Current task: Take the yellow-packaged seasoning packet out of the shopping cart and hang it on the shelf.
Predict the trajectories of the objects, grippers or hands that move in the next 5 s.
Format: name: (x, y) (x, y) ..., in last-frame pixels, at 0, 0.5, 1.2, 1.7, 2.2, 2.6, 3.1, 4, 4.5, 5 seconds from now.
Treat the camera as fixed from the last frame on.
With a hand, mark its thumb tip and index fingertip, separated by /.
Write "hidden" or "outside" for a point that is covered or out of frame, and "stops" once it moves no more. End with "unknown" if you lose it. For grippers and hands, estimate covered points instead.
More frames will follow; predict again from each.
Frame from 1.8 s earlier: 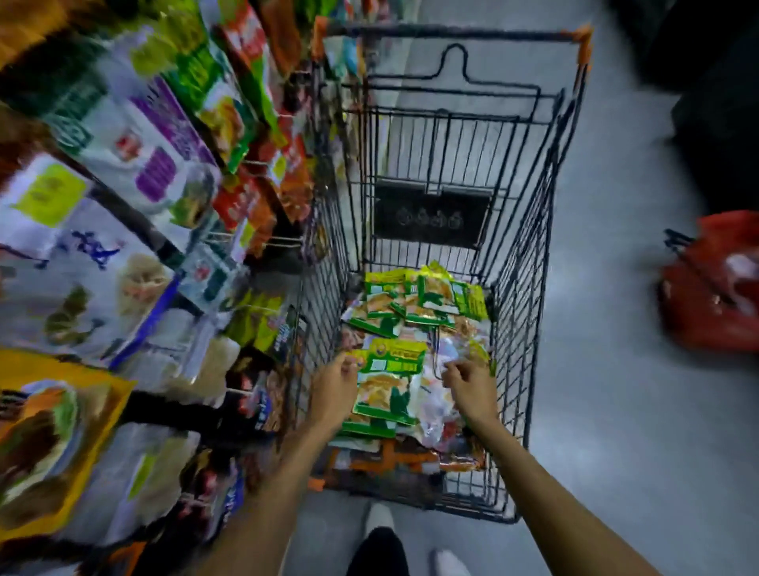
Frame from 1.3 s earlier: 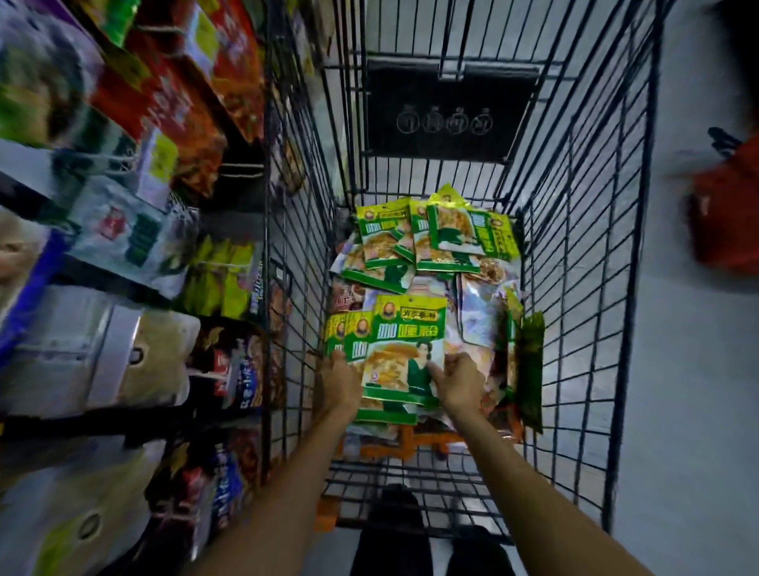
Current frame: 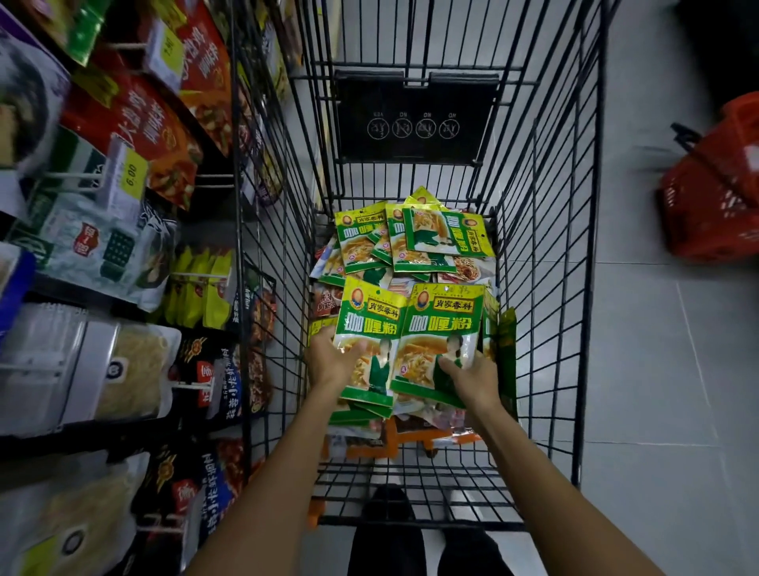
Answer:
yellow-green curry powder packet: (436, 342) (415, 209) hidden hidden hidden hidden hidden hidden hidden hidden
yellow-green curry powder packet: (368, 342) (209, 253) hidden hidden hidden hidden hidden hidden hidden hidden
left hand: (366, 341)/(340, 329) (203, 259)/(173, 248) unknown
right hand: (439, 358)/(446, 360) (421, 229)/(440, 248) unknown

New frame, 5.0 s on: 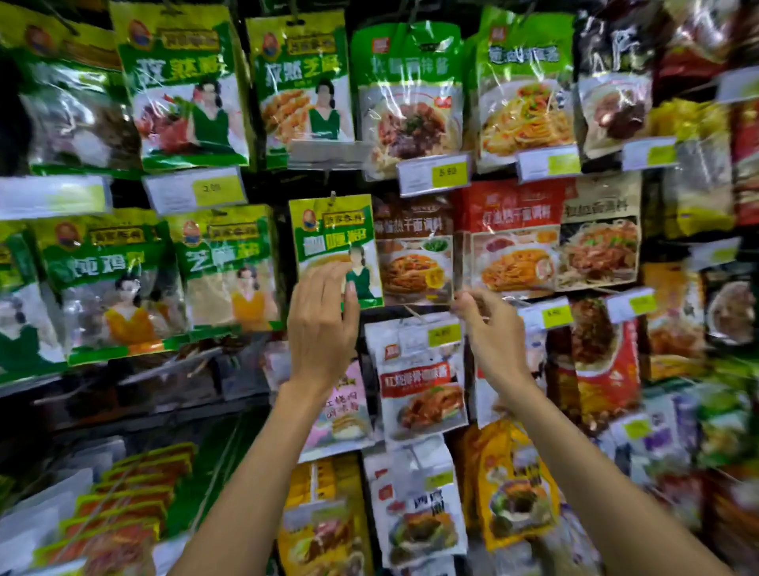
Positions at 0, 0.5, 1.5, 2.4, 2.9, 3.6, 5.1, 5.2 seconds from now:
yellow-green curry powder packet: hidden hidden outside outside outside (750, 469) (340, 254) (340, 254)
yellow-green curry powder packet: hidden hidden outside outside outside (612, 438) (218, 244) (221, 244)
left hand: (345, 280)/(346, 267) outside outside outside outside (604, 428)/(600, 424) (215, 235)/(204, 234) (218, 233)/(207, 231)
right hand: (463, 291)/(452, 297) outside outside outside outside outside (350, 245)/(353, 260) (349, 246)/(355, 261)

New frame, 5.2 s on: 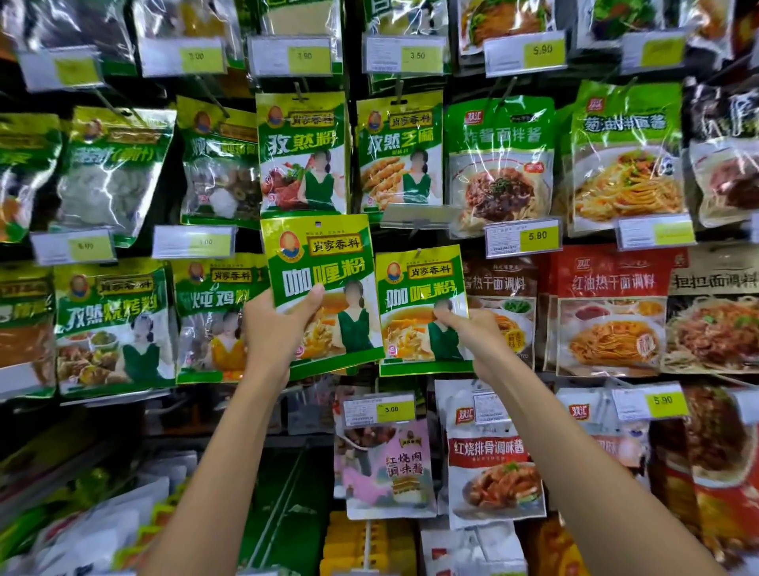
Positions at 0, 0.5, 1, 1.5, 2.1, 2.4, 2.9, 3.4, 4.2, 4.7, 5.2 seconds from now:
yellow-green curry powder packet: (321, 295) (359, 314) (412, 329) (420, 318) (421, 308) (413, 308) (430, 307) stops
left hand: (319, 284)/(310, 281) (361, 309)/(345, 307) (340, 272)/(334, 267) (319, 242)/(308, 219) (320, 241)/(310, 217) (320, 243)/(310, 219) (412, 317)/(410, 293) outside outside outside outside
right hand: (433, 303)/(438, 319) (452, 307)/(456, 311) (441, 299)/(437, 315) (447, 289)/(436, 299) (446, 283)/(443, 292) (438, 285)/(453, 286) (539, 348)/(522, 360) outside unknown

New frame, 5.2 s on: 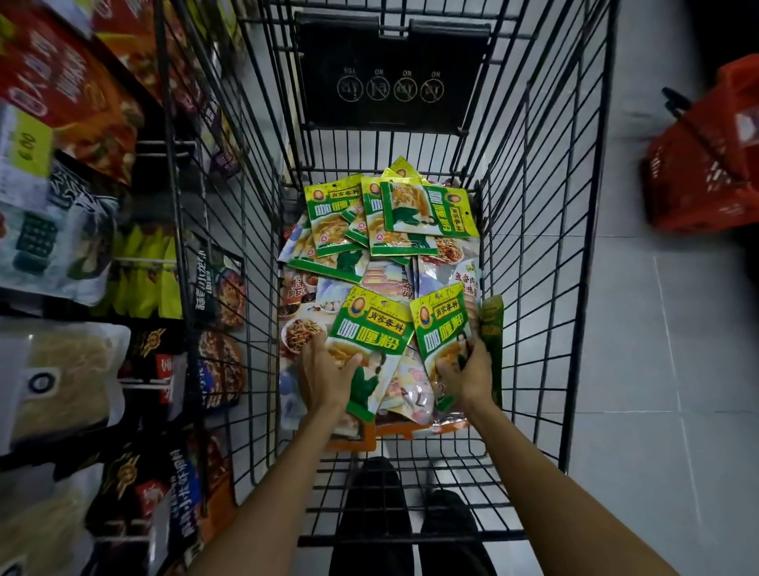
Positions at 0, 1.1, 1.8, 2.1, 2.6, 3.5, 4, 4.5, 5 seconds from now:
yellow-green curry powder packet: (442, 340) (424, 345) (143, 218) hidden hidden hidden hidden hidden hidden
yellow-green curry powder packet: (366, 350) (343, 347) hidden hidden hidden hidden hidden hidden hidden
right hand: (438, 363)/(460, 340) (424, 353)/(442, 342) (205, 275)/(299, 284) unknown

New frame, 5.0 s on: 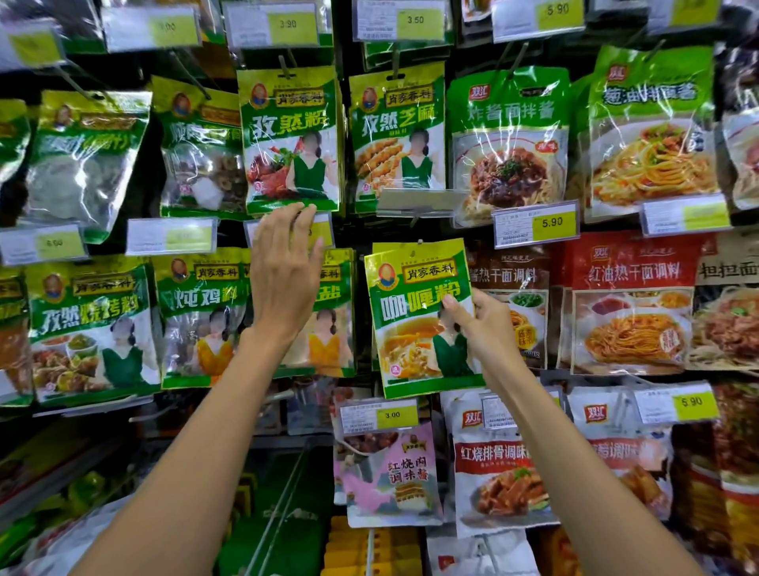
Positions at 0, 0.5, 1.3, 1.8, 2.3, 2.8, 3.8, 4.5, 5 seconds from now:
left hand: (315, 236)/(304, 208) (317, 233)/(305, 209) (400, 312)/(398, 289) outside outside outside outside outside outside
right hand: (444, 294)/(440, 311) (446, 285)/(441, 306) (539, 343)/(526, 346) outside unknown

